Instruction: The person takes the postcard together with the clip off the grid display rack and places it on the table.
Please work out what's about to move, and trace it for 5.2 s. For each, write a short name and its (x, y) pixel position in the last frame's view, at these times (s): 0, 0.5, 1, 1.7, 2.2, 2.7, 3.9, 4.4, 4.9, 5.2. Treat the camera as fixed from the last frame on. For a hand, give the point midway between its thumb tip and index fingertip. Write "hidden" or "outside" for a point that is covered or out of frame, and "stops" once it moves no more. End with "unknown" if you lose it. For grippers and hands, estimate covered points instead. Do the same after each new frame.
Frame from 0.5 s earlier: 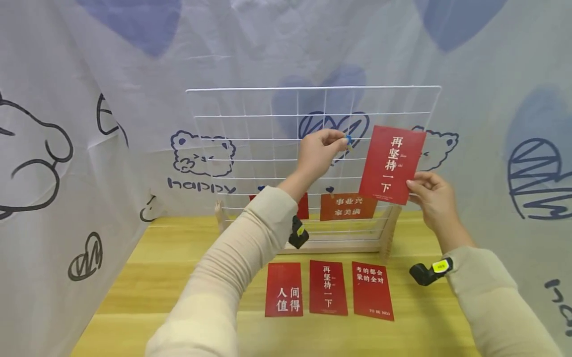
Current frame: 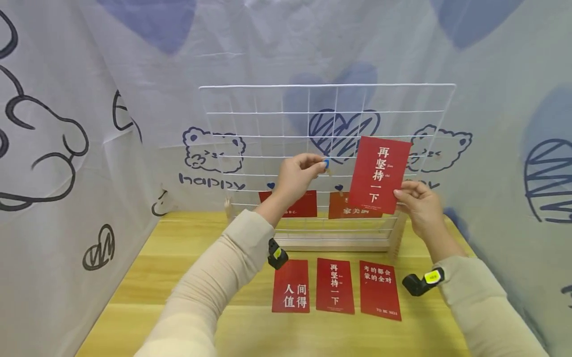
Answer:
red vertical postcard with a column of white characters: (379, 176) (356, 190) (334, 207) (307, 227) (293, 239) (287, 249) (270, 271) (262, 280) (255, 283) (251, 285)
light blue heart clip: (326, 163) (302, 186) (271, 206) (238, 235) (218, 260) (203, 285) (188, 313) (188, 321) (193, 318) (198, 318)
left hand: (321, 164) (298, 184) (268, 203) (238, 230) (219, 254) (206, 277) (192, 305) (188, 313) (191, 312) (196, 311)
right hand: (390, 188) (368, 201) (349, 216) (322, 233) (308, 242) (302, 249) (283, 266) (275, 271) (267, 274) (264, 275)

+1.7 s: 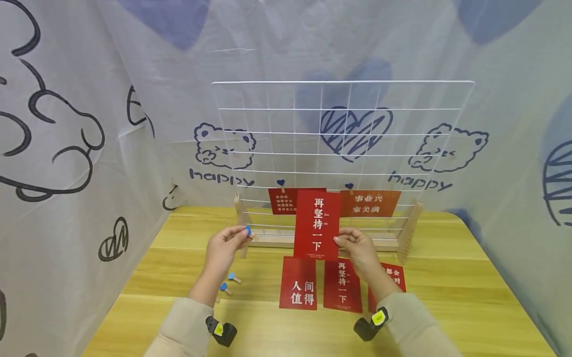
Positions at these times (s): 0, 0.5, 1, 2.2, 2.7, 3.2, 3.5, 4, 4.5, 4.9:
red vertical postcard with a column of white characters: (317, 225) (303, 237) (297, 246) (279, 268) (270, 276) (263, 279) (260, 281) stops
light blue heart clip: (248, 232) (229, 255) (214, 279) (199, 306) (198, 314) (203, 311) (207, 311) stops
left hand: (248, 227) (229, 250) (216, 272) (202, 299) (198, 306) (201, 306) (206, 305) (205, 305) (206, 288) (215, 267)
right hand: (332, 232) (318, 240) (311, 247) (292, 263) (283, 268) (276, 270) (273, 272) (273, 274) (273, 271) (278, 261)

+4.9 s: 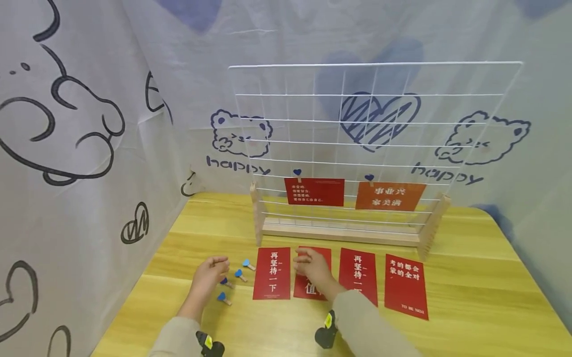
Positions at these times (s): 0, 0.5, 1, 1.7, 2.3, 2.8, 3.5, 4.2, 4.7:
left hand: (230, 255) (244, 239) (261, 222) (277, 197) (288, 179) (294, 171) (300, 171) stops
right hand: (293, 252) (302, 241) (318, 228) (334, 215) (344, 205) (343, 200) (340, 197) (338, 194) (338, 192)

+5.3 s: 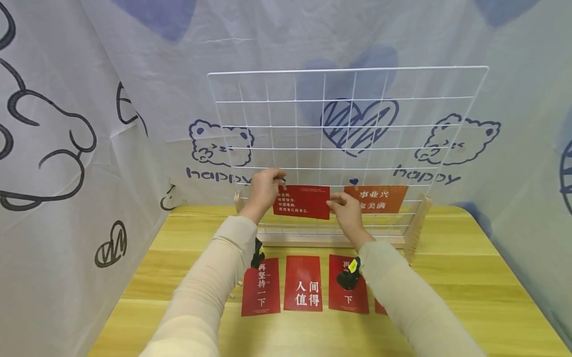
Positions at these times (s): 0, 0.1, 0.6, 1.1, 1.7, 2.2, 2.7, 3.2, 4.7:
red horizontal postcard with lines of small text: (301, 202) (301, 203) (301, 204) (300, 207) (301, 210) (300, 220) (300, 233) (299, 242) (297, 288)
dark blue heart clip: (282, 181) (282, 182) (280, 183) (280, 185) (279, 183) (272, 196) (259, 211) (247, 235) (220, 300)
left hand: (281, 177) (281, 178) (281, 179) (281, 180) (280, 178) (271, 190) (258, 207) (246, 229) (222, 289)
right hand: (324, 198) (324, 198) (323, 201) (323, 203) (323, 207) (325, 217) (325, 227) (325, 234) (322, 275)

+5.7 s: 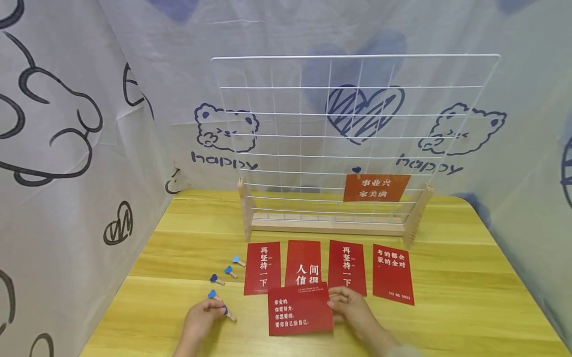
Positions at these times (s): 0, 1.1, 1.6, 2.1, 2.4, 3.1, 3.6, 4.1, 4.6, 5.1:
red horizontal postcard with lines of small text: (300, 309) (300, 326) stops
left hand: (226, 301) (228, 305) (228, 302) (229, 293) (232, 282) (261, 252) (295, 232) (316, 215) (330, 200) (341, 183)
right hand: (323, 290) (324, 305) (324, 306) (325, 301) (328, 290) (342, 264) (355, 247) (366, 234) (377, 222) (386, 209)

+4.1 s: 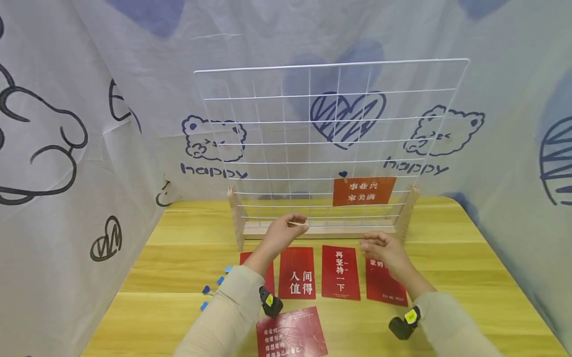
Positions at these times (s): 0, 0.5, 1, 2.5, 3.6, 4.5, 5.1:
left hand: (305, 220) (318, 205) (329, 187) (343, 173) stops
right hand: (356, 237) (366, 224) (374, 211) (384, 191) (385, 191) (385, 192) (384, 197)

